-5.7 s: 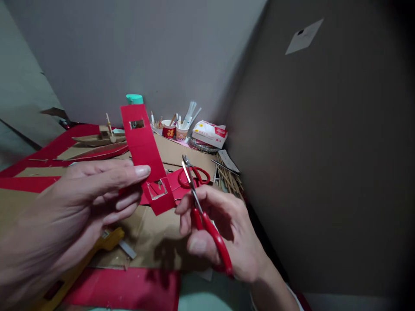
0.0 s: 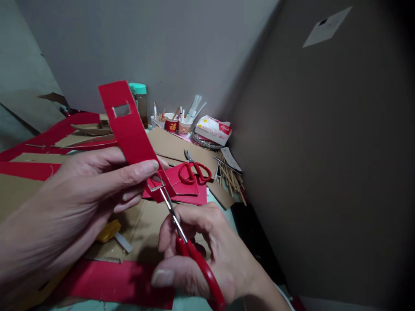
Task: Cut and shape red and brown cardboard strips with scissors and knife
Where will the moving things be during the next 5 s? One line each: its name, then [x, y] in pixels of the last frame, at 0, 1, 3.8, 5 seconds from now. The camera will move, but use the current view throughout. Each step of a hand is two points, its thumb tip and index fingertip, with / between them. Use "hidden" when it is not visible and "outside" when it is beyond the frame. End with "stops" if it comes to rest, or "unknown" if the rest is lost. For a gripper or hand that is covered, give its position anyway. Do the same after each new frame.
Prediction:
red and brown cardboard strip with two square holes: hidden [125, 161] [182, 205] [177, 184]
small red-handled scissors: [186, 244] [179, 230] [235, 199] [181, 226]
right hand: [131, 303]/[171, 264] [130, 240]/[161, 234] [190, 200]/[223, 182] [139, 247]/[166, 231]

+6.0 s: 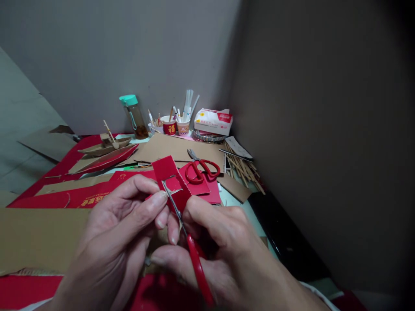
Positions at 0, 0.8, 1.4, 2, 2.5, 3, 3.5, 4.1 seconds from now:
red and brown cardboard strip with two square holes: [172, 188] [170, 188] [167, 189] [132, 227] [127, 245] [134, 234] [136, 247] [151, 222]
small red-handled scissors: [189, 239] [186, 243] [186, 240] [206, 243] [202, 250] [197, 249] [211, 208] [224, 189]
left hand: [180, 198]/[163, 198] [183, 191]/[162, 194] [169, 188]/[156, 191] [165, 183]/[156, 170] [172, 187]/[164, 188] [170, 193]/[162, 184] [180, 209]/[172, 221] [169, 209]/[149, 228]
right hand: [144, 268]/[193, 252] [140, 269]/[189, 249] [145, 268]/[198, 248] outside/[212, 244] outside/[209, 250] outside/[206, 247] [169, 228]/[186, 180] [191, 188]/[203, 167]

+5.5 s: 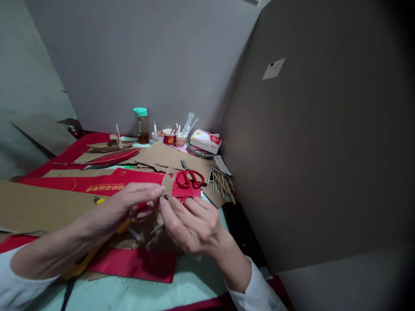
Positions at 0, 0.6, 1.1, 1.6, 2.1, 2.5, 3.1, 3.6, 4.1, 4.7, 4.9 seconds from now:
red and brown cardboard strip with two square holes: [165, 194] [145, 171] [150, 181] [173, 208] [179, 236] stops
small red-handled scissors: hidden [180, 207] [184, 207] [190, 199] [206, 190] [192, 244] [171, 276] [166, 280] [203, 259] [204, 243] [200, 236]
small square cardboard cutout: hidden hidden hidden hidden [139, 219] [144, 279] hidden hidden [165, 255] [185, 252] [184, 239]
left hand: [168, 191]/[154, 207] [153, 186]/[140, 191] [149, 198]/[140, 192] [171, 219]/[165, 218] [149, 220]/[153, 201] [164, 258]/[158, 255] [174, 294]/outside [174, 282]/[169, 307] [173, 245]/[176, 240] [194, 242]/[184, 228] [203, 233]/[197, 222]
right hand: [169, 215]/[159, 205] [174, 216]/[181, 206] [178, 214]/[184, 204] [190, 204]/[190, 195] [208, 195]/[205, 185] [184, 242]/[186, 227] [182, 282]/[170, 252] [173, 294]/[169, 260] [200, 266]/[201, 241] [197, 253]/[197, 230] [199, 246]/[191, 228]

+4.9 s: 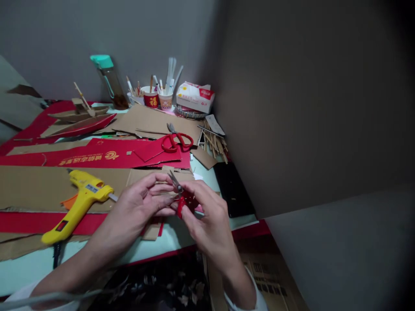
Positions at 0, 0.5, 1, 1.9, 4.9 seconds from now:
small red-handled scissors: [182, 195] [214, 172] [220, 170] [199, 207] [200, 212]
yellow hot glue gun: [83, 198] [83, 198] [83, 198] [83, 198] [86, 187]
small square cardboard cutout: [163, 200] [163, 178] [152, 174] hidden hidden
left hand: [182, 192]/[178, 183] [170, 164]/[175, 154] [163, 168]/[163, 160] [148, 240]/[160, 206] [54, 206]/[57, 198]
right hand: [183, 204]/[169, 189] [210, 174]/[210, 163] [216, 174]/[216, 162] [204, 215]/[194, 204] [197, 213]/[193, 205]

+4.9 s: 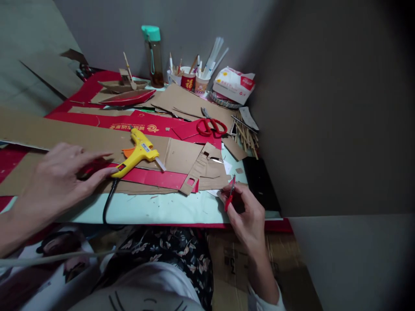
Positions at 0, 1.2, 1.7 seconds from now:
yellow hot glue gun: [138, 152] [103, 128] hidden
left hand: [112, 162]/[109, 157] [80, 126]/[82, 128] unknown

